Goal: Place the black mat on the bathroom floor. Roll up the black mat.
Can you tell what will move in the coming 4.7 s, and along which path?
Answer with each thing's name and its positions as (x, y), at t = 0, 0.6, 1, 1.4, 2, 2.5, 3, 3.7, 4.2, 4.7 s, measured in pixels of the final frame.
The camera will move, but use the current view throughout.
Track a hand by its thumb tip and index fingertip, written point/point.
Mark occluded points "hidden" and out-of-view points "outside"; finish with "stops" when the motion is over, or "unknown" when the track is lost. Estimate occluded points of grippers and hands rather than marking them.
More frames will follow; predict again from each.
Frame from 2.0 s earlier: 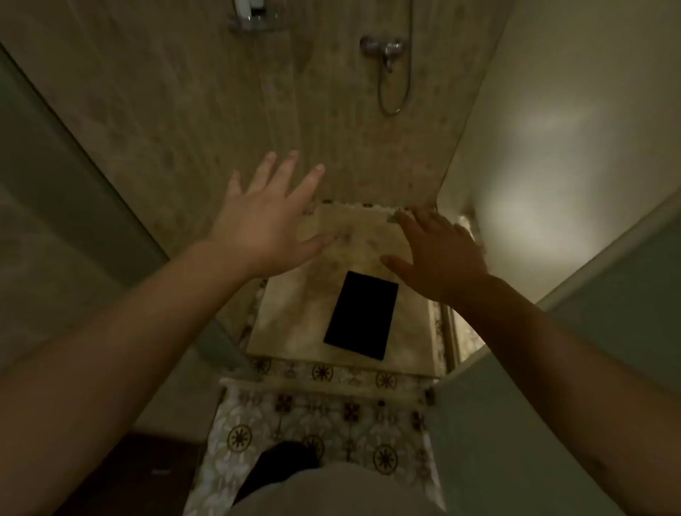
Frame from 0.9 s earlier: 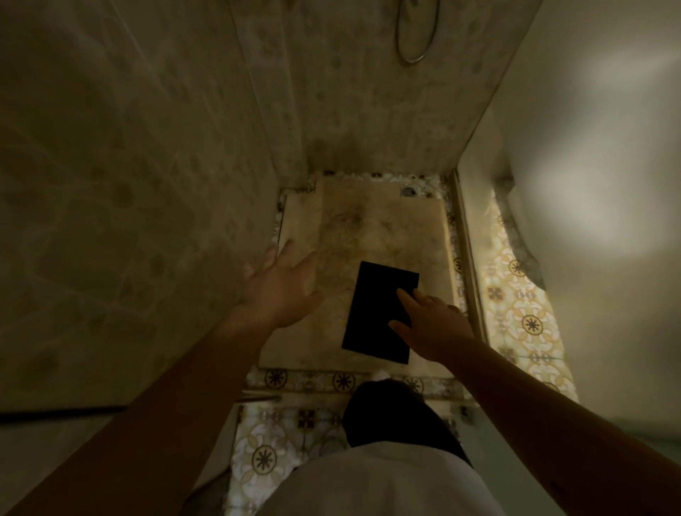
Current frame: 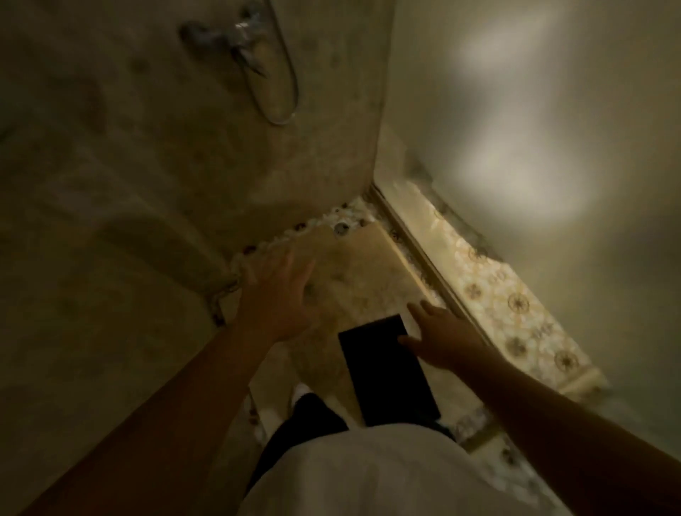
left hand: (330, 298)/(311, 255) (378, 205)/(404, 180) (403, 203)/(441, 200) (413, 215)/(448, 235) (404, 262)/(424, 291) (397, 307)/(409, 329) (386, 324)/(386, 330) (387, 334)/(382, 340) (390, 328)/(387, 341) (389, 334)/(387, 340)
right hand: (398, 339)/(410, 301) (398, 277)/(427, 283) (393, 271)/(420, 293) (367, 264)/(379, 296) (361, 280)/(355, 306) (373, 305)/(367, 325) (364, 325)/(366, 342) (363, 339)/(360, 342) stops

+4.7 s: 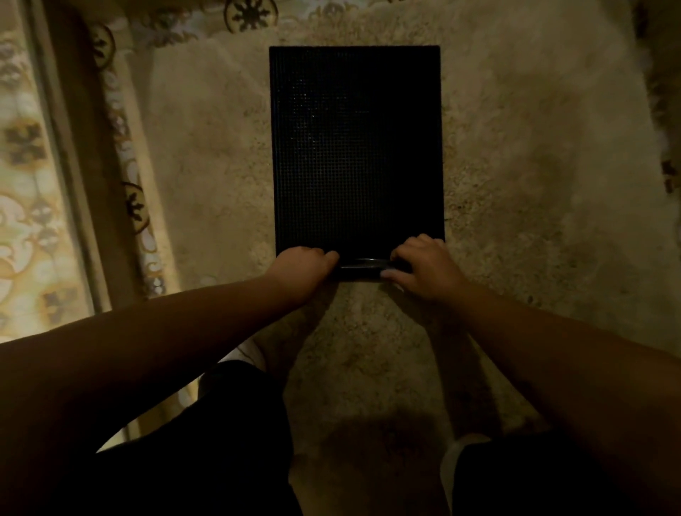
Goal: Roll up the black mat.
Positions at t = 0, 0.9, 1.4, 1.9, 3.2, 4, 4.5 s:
left hand: (318, 269)/(327, 258) (318, 253)/(336, 233) (321, 252)/(330, 231) (320, 245)/(334, 230) (310, 264)/(324, 243) (315, 260)/(325, 239) (310, 246)/(324, 228)
right hand: (385, 273)/(394, 260) (400, 260)/(397, 245) (399, 255)/(393, 241) (400, 249)/(395, 237) (401, 261)/(399, 242) (410, 257)/(396, 232) (406, 248)/(401, 228)

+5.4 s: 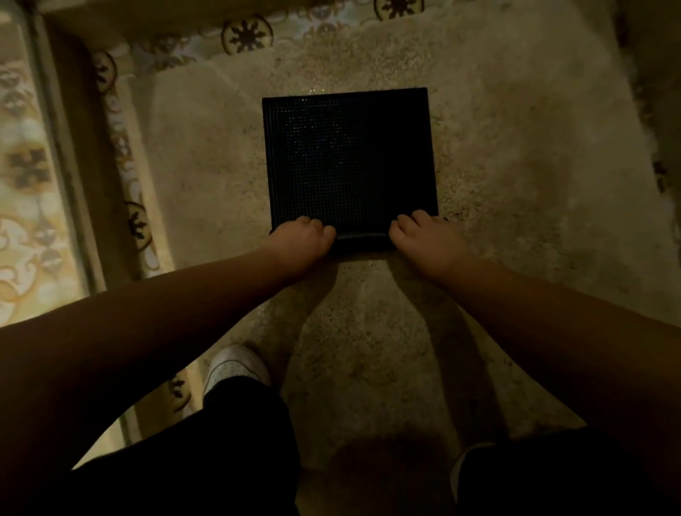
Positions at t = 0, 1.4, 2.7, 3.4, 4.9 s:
black rubber mat: (351, 172) (345, 184) (345, 175) (349, 211) (347, 194)
left hand: (315, 244)/(321, 231) (329, 251)/(332, 232) (322, 232)/(324, 212) (327, 267)/(331, 239) (316, 227)/(320, 207)
right hand: (414, 246)/(399, 223) (407, 236)/(397, 225) (401, 223)/(382, 196) (395, 261)/(383, 227) (402, 218)/(386, 194)

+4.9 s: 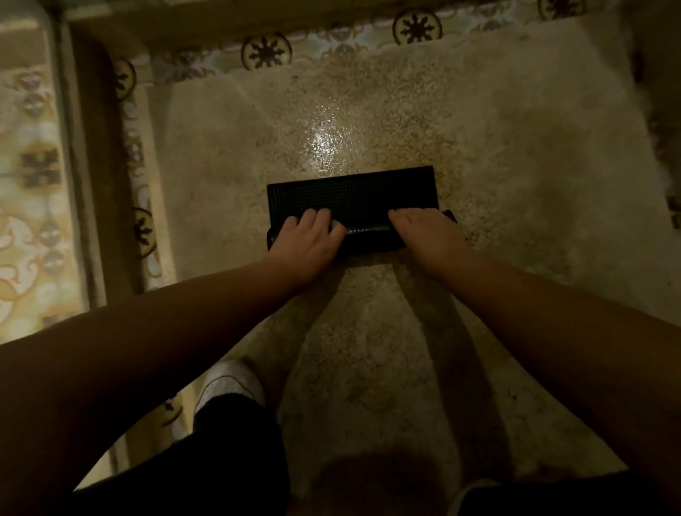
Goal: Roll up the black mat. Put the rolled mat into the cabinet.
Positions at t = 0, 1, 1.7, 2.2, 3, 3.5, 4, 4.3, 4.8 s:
black rubber mat: (356, 214) (357, 201) (358, 200) (360, 245) (351, 234) (353, 220) (341, 199) (323, 89) hidden
left hand: (323, 246)/(328, 225) (329, 225)/(326, 202) (326, 209)/(329, 199) (329, 265)/(329, 238) (287, 257)/(313, 215) (289, 252)/(290, 214) (256, 208)/(253, 178) (175, 74)/(169, 40) unknown
right hand: (410, 241)/(395, 216) (400, 226)/(393, 193) (400, 217)/(391, 189) (394, 262)/(382, 227) (412, 239)/(398, 205) (418, 238)/(416, 204) (425, 201)/(419, 171) (455, 88)/(455, 56) unknown

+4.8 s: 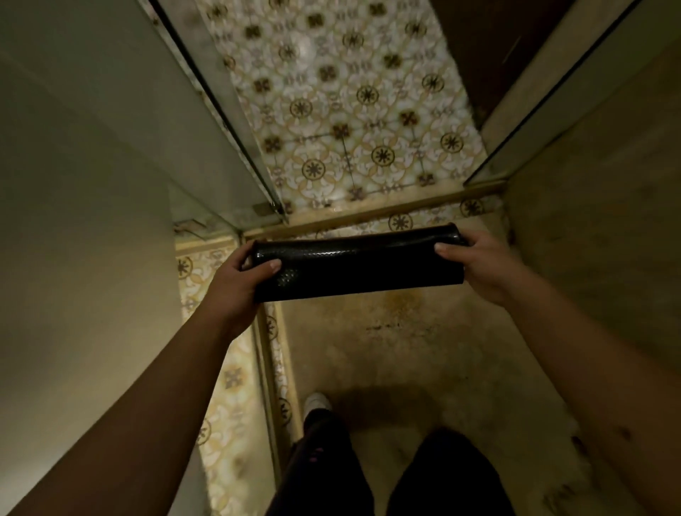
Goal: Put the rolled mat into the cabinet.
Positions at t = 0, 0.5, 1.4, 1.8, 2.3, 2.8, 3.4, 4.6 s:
black rubber mat: (359, 264) (406, 65) outside outside outside outside outside outside
left hand: (276, 265)/(272, 242) (290, 65)/(274, 26) outside outside outside outside outside outside
right hand: (432, 248)/(431, 237) (519, 28)/(506, 23) outside outside outside outside outside outside

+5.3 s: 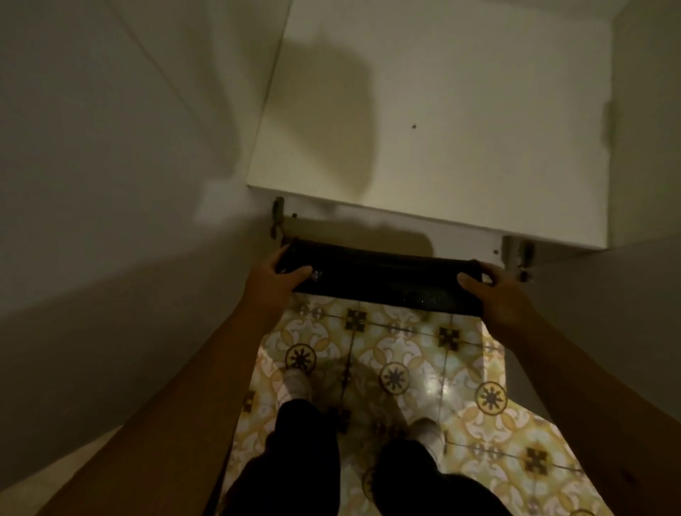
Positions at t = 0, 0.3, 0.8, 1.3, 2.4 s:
black rubber mat: (383, 278) (366, 248) (337, 223) (323, 200) (301, 191)
left hand: (309, 269)/(297, 250) (313, 227)/(309, 215) (335, 220)/(323, 207) (325, 214)/(320, 200) (301, 219)/(297, 205)
right hand: (457, 273)/(465, 261) (415, 263)/(415, 253) (363, 242)/(370, 237) (326, 224)/(345, 222) (298, 226)/(304, 206)

